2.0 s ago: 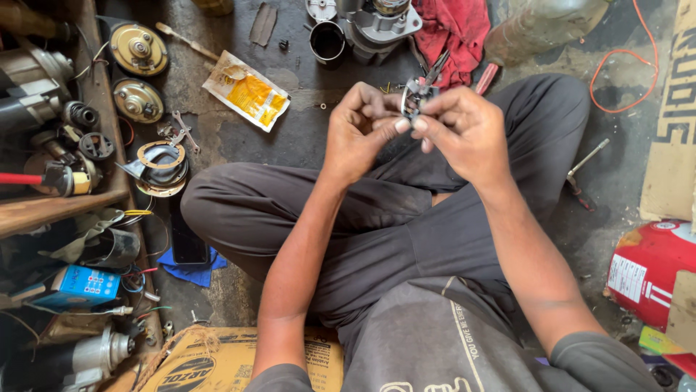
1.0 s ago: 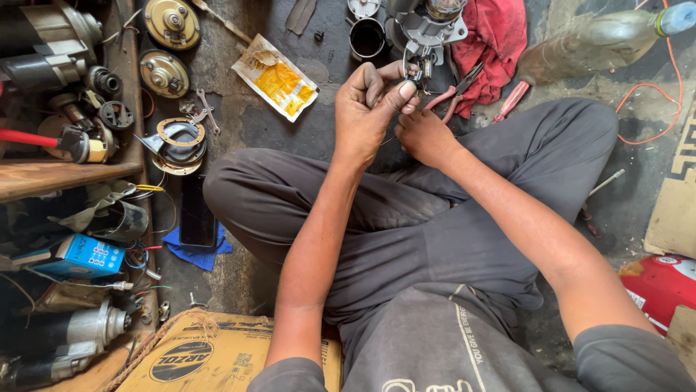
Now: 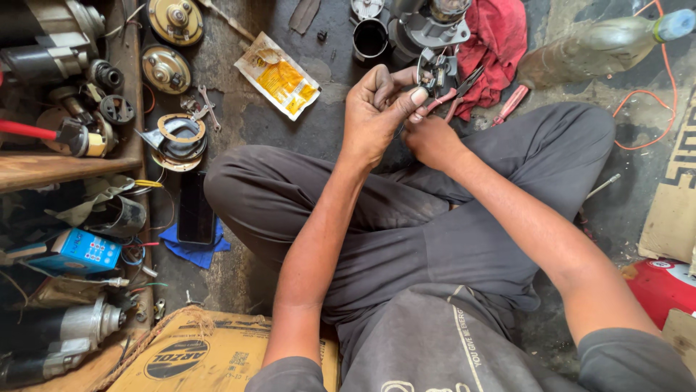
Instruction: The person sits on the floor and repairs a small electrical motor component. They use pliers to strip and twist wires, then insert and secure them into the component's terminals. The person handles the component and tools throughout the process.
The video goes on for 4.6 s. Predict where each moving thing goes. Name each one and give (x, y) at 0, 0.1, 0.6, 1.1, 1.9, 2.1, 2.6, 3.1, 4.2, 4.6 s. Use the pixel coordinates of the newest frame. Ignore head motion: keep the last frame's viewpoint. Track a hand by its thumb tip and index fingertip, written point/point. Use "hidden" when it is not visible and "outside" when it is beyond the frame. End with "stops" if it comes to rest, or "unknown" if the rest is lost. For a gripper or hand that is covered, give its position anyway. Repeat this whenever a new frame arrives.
round metal motor brush holder: (434, 73) (435, 72) (451, 85) (467, 109) (472, 115) (471, 118) (462, 115) (460, 107) (451, 107) (458, 118)
short thin copper wire: hidden hidden (472, 112) (467, 121) (467, 129) (464, 137) (464, 143) (456, 148) (449, 156) (456, 162)
left hand: (418, 93)/(384, 101) (420, 92)/(385, 100) (434, 108)/(397, 112) (446, 129)/(411, 129) (450, 141)/(421, 137) (453, 149)/(421, 142) (450, 142)/(413, 129) (450, 134)/(414, 133) (446, 140)/(406, 136) (446, 139)/(409, 133)
right hand: (405, 140)/(407, 138) (404, 141)/(407, 137) (485, 122)/(489, 111) (473, 119)/(476, 111) (478, 131)/(499, 114) (477, 136)/(499, 121) (468, 147)/(478, 139) (459, 155)/(466, 147) (465, 148)/(456, 141) (473, 146)/(462, 138)

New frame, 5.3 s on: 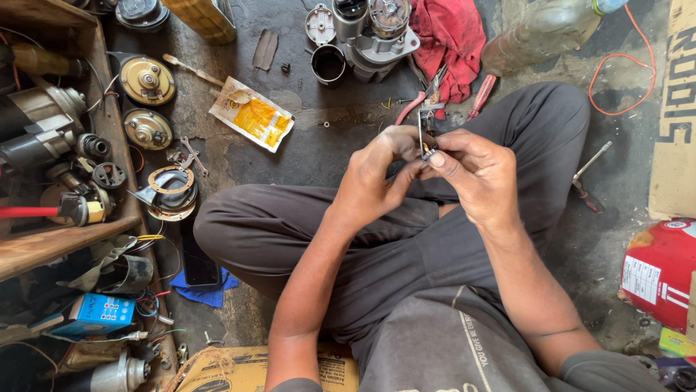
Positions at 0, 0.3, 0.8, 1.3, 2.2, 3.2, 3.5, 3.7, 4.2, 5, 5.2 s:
round metal motor brush holder: (426, 132) (421, 122) (414, 122) (407, 120) (419, 132) (426, 134) (429, 139) (426, 142) (437, 153) (432, 144) (434, 149)
short thin copper wire: (427, 162) (426, 163) (424, 165) (427, 164) (433, 161) (438, 161) (444, 167) (447, 171) (455, 180) (447, 162) (448, 166)
left hand: (423, 160)/(402, 154) (414, 151)/(384, 160) (414, 149)/(375, 163) (408, 145)/(370, 153) (419, 155)/(378, 167) (427, 162)/(386, 180) (428, 166)/(387, 181) (423, 167)/(389, 181) (416, 183)/(403, 185) (428, 171)/(395, 183) (423, 176)/(405, 184)
right hand: (439, 156)/(435, 142) (432, 155)/(426, 141) (428, 155)/(437, 146) (424, 146)/(428, 141) (433, 158)/(446, 150) (438, 160)/(447, 154) (448, 160)/(444, 162) (443, 160)/(443, 163) (455, 165)/(451, 178) (449, 164)/(455, 162) (444, 159)/(441, 159)

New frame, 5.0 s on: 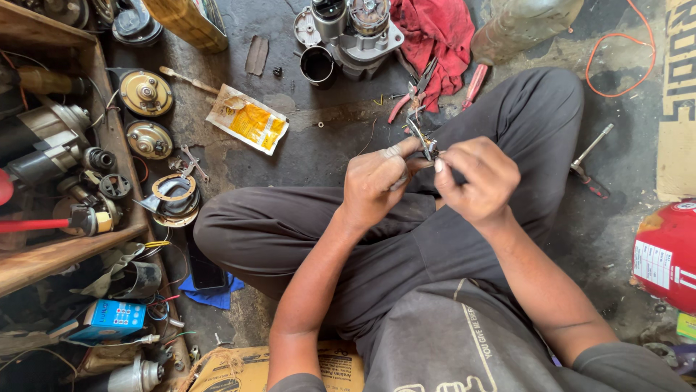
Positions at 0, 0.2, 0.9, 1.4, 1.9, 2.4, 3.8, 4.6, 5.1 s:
round metal motor brush holder: (422, 137) (426, 143) (424, 139) (426, 142) (429, 141) (432, 141) (428, 141) (445, 133) (439, 135)
short thin copper wire: (438, 155) (440, 158) (445, 171) (441, 159) (448, 172) (452, 165) (445, 160) (449, 170) (450, 174)
left hand: (420, 165)/(387, 178) (416, 170)/(398, 179) (422, 165)/(391, 178) (423, 167)/(393, 180) (423, 169)/(398, 177) (422, 174)/(404, 180) (428, 168)/(395, 181) (435, 166)/(405, 178) (434, 163)/(413, 126)
right hand: (440, 157)/(447, 154) (438, 152)/(435, 152) (440, 155)/(447, 150) (442, 157)/(447, 153) (446, 158)/(451, 155) (458, 151)/(448, 150) (446, 160)/(454, 154) (464, 146)/(451, 134) (468, 139)/(469, 125)

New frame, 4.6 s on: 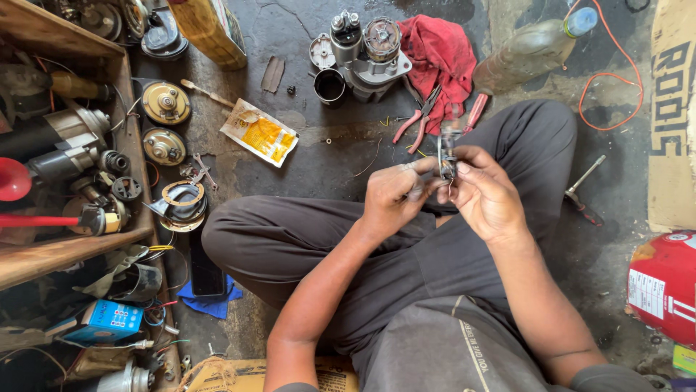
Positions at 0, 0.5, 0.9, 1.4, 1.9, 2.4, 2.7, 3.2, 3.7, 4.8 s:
round metal motor brush holder: (447, 152) (441, 154) (428, 164) (432, 177) (431, 178) (429, 180) (429, 178) (430, 177) (431, 179) (418, 173)
short thin copper wire: (450, 188) (451, 191) (452, 191) (466, 197) hidden hidden hidden hidden hidden (449, 182)
left hand: (437, 183)/(408, 193) (436, 179)/(418, 144) (432, 172)/(434, 156) (437, 181)/(444, 156) (437, 182)/(448, 167) (439, 185)/(446, 167) (441, 182)/(450, 159) (441, 181)/(450, 162) (443, 183)/(453, 166) (440, 184)/(446, 163)
right hand: (464, 166)/(452, 154) (469, 159)/(470, 146) (454, 161)/(453, 146) (451, 162)/(460, 154) (464, 181)/(460, 163) (453, 192)/(455, 176) (457, 191)/(455, 174) (470, 187)/(462, 176) (468, 189)/(465, 180) (464, 177)/(464, 166)

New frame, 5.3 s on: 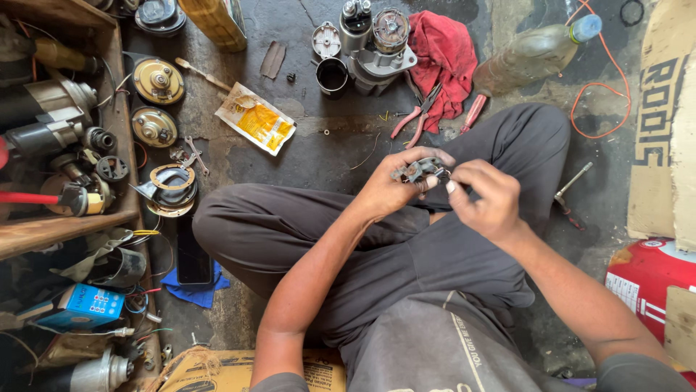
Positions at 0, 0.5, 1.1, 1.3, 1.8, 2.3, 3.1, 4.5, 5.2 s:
round metal motor brush holder: (419, 171) (429, 155) (416, 140) (410, 137) (411, 139) (408, 132) (408, 138) (396, 120) (396, 122)
pink-handled needle-nose pliers: (425, 107) (425, 107) (425, 107) (425, 107) (425, 107) (425, 107) (425, 107) (462, 129) (462, 129)
short thin copper wire: (448, 174) (462, 177) (441, 152) (435, 144) (433, 155) (426, 146) hidden (417, 127) (418, 126)
left hand: (438, 183)/(448, 161) (445, 173)/(457, 149) (427, 150)/(436, 129) (422, 146)/(430, 125) (420, 146)/(429, 125) (421, 141)/(429, 120) (421, 140)/(431, 116) (407, 126)/(410, 104) (408, 126)/(411, 105)
right hand: (450, 182)/(453, 177) (461, 181)/(470, 167) (443, 160)/(446, 147) (438, 152)/(445, 140) (438, 144)/(432, 144) (429, 145)/(433, 139) (415, 146)/(421, 136) (476, 138)/(485, 122) (477, 137)/(487, 123)

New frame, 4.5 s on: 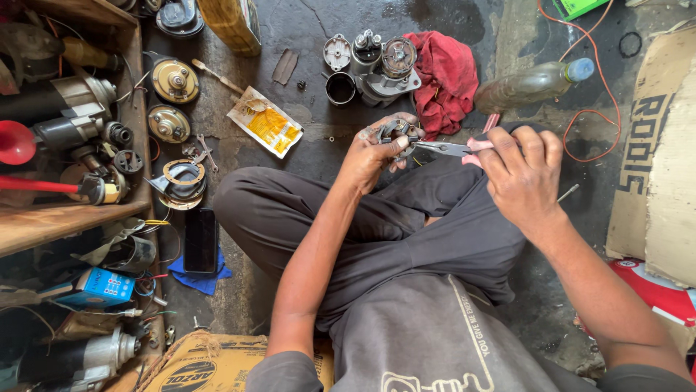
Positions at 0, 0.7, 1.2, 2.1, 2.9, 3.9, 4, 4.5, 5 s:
round metal motor brush holder: (398, 134) (397, 136) (398, 135) (391, 146) (388, 151) (355, 115) (363, 117) (287, 101) (277, 105)
pink-handled needle-nose pliers: (458, 149) (458, 149) (457, 149) (445, 165) (437, 169) (421, 135) (418, 136) (424, 141) (424, 141)
short thin copper wire: (416, 144) (418, 143) (417, 142) hidden (410, 165) hidden hidden hidden hidden
left hand: (408, 141)/(411, 120) (408, 141)/(413, 121) (408, 141)/(412, 121) (404, 155)/(413, 137) (400, 166)/(412, 151) (338, 91)/(360, 89) (345, 94)/(366, 91) (258, 90)/(281, 75) (239, 96)/(267, 72)
right hand: (470, 160)/(479, 146) (470, 158)/(480, 146) (472, 158)/(479, 144) (483, 178)/(468, 173) (475, 181)/(467, 184) (415, 152)/(422, 127) (408, 147)/(415, 130) (374, 168)/(371, 153) (327, 135)/(328, 128)

